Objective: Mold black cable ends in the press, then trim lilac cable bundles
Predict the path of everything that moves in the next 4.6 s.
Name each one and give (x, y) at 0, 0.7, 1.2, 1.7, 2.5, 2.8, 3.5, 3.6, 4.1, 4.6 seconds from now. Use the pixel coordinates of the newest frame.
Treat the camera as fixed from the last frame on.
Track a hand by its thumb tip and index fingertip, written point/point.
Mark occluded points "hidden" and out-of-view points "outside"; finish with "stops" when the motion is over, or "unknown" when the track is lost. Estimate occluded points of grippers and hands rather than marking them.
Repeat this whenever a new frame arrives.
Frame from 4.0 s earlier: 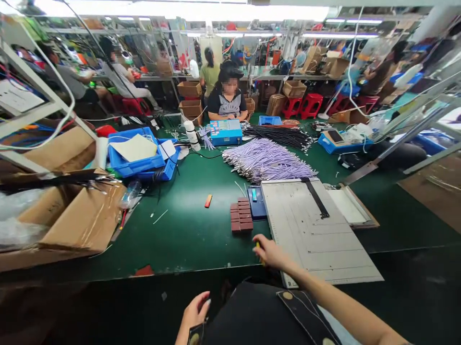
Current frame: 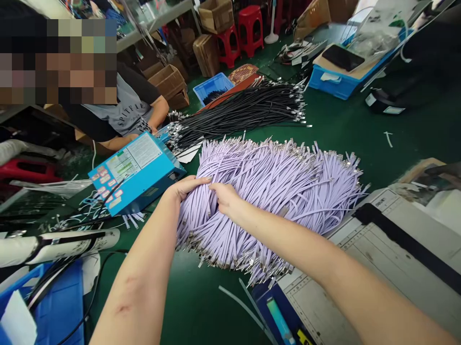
large lilac cable bundle: (210, 195) (183, 188) hidden hidden outside outside outside outside outside outside
left hand: (211, 182)/(211, 186) (206, 173)/(200, 171) unknown
right hand: (207, 187)/(209, 183) (179, 177)/(184, 175) unknown

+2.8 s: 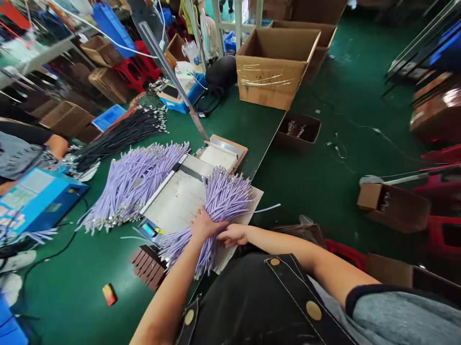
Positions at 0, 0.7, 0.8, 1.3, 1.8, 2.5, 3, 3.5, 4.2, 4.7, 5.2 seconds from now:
large lilac cable bundle: (210, 220) (205, 223) (206, 221) (218, 211) (217, 217) (217, 213) (216, 216) (213, 215) (216, 218) (215, 218) (213, 212)
single lilac cable: (264, 209) (275, 186) (293, 158) hidden hidden hidden hidden hidden hidden hidden hidden
left hand: (225, 221)/(203, 206) (226, 224)/(207, 208) (228, 222)/(211, 206) (238, 218)/(222, 205) (208, 211)/(205, 207) (232, 229)/(220, 205) (237, 227)/(227, 207) (225, 221)/(223, 212) (221, 213)/(206, 200) (220, 211)/(215, 207) unknown

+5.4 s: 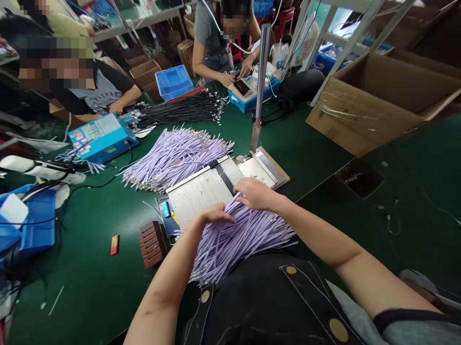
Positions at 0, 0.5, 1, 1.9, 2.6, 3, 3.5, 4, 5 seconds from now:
large lilac cable bundle: (238, 239) (233, 240) (227, 261) stops
small lilac cable bundle: (225, 211) (191, 201) (186, 150) (204, 187) (210, 190) (202, 190) (199, 188) (208, 187) (204, 200)
left hand: (235, 221)/(234, 220) (197, 212)/(203, 206) (211, 185)/(208, 180) (230, 207)/(226, 201) (230, 206)/(229, 200) (222, 217)/(229, 199) (227, 201)/(222, 199) (227, 200)/(223, 197) (163, 204)/(193, 157)
right hand: (238, 205)/(235, 200) (249, 230)/(252, 217) (144, 157)/(139, 130) (179, 213)/(168, 196) (184, 206)/(187, 195) (158, 204)/(172, 194) (157, 199)/(169, 194) (183, 202)/(189, 192) (184, 204)/(189, 193)

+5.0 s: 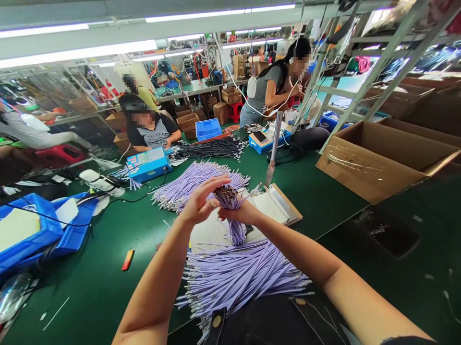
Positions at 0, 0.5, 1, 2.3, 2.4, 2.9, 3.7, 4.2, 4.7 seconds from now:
small lilac cable bundle: (233, 213) (237, 220) (229, 204) (231, 208) (232, 209) (226, 204) (232, 209) (231, 212) (232, 213)
left hand: (217, 206)/(232, 182) (266, 231)/(269, 195) (232, 235)/(231, 205) (245, 232)/(241, 221) (244, 242)/(239, 216) (247, 227)/(245, 224) (232, 228)/(228, 209) (228, 203)/(229, 200) (219, 195)/(220, 197)
right hand: (217, 215)/(220, 209) (218, 200)/(222, 195) (211, 212)/(214, 207) (217, 212)/(217, 206) (218, 209)/(219, 204) (211, 206)/(213, 204) (219, 211)/(219, 206) (220, 213)/(216, 208) (215, 214)/(217, 207)

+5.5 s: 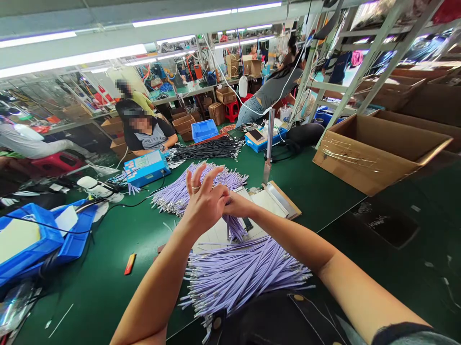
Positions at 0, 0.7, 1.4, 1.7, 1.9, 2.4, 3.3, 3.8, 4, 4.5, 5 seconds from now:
small lilac cable bundle: (232, 215) (222, 200) (247, 201) (257, 177) (255, 177) (241, 196) (226, 205) (227, 208) (228, 208) (228, 209) (224, 208)
left hand: (227, 194)/(227, 197) (246, 226)/(244, 223) (242, 245)/(242, 240) (215, 245)/(222, 242) (207, 242)/(209, 233) (241, 238)/(234, 223) (240, 220)/(240, 214) (243, 225)/(243, 222) (243, 225)/(244, 222) (243, 226)/(244, 223) (242, 228)/(241, 222)
right hand: (215, 212)/(217, 211) (206, 207)/(204, 202) (226, 200)/(228, 196) (243, 173)/(246, 167) (241, 173)/(246, 170) (227, 194)/(231, 191) (208, 209)/(211, 205) (213, 216)/(212, 207) (215, 216)/(215, 210) (211, 214)/(213, 212) (208, 210)/(209, 208)

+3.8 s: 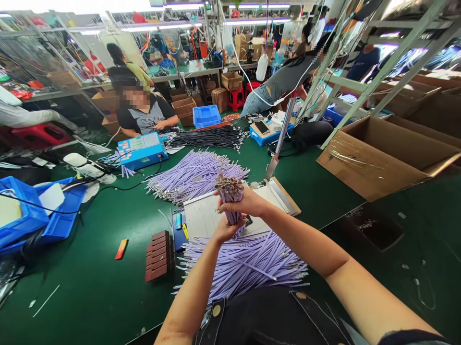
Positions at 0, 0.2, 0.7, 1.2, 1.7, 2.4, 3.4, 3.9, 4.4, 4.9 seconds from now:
small lilac cable bundle: (232, 202) (233, 203) (233, 204) (229, 203) (277, 214) (281, 192) (280, 190) (279, 190) (278, 197) (278, 195)
left hand: (246, 221)/(245, 218) (246, 221)/(246, 218) (246, 223)/(246, 219) (245, 224)/(243, 217) (256, 245)/(263, 251) (258, 202)/(249, 197) (266, 207)/(251, 192) (266, 207)/(251, 191) (235, 199)/(226, 193) (241, 203)/(234, 196)
right hand: (220, 212)/(218, 201) (223, 212)/(222, 205) (219, 209)/(220, 207) (216, 205)/(216, 203) (289, 182)/(292, 182) (298, 180)/(299, 178) (295, 177)/(296, 177) (311, 175)/(307, 171) (309, 176)/(304, 173) (307, 176)/(304, 173)

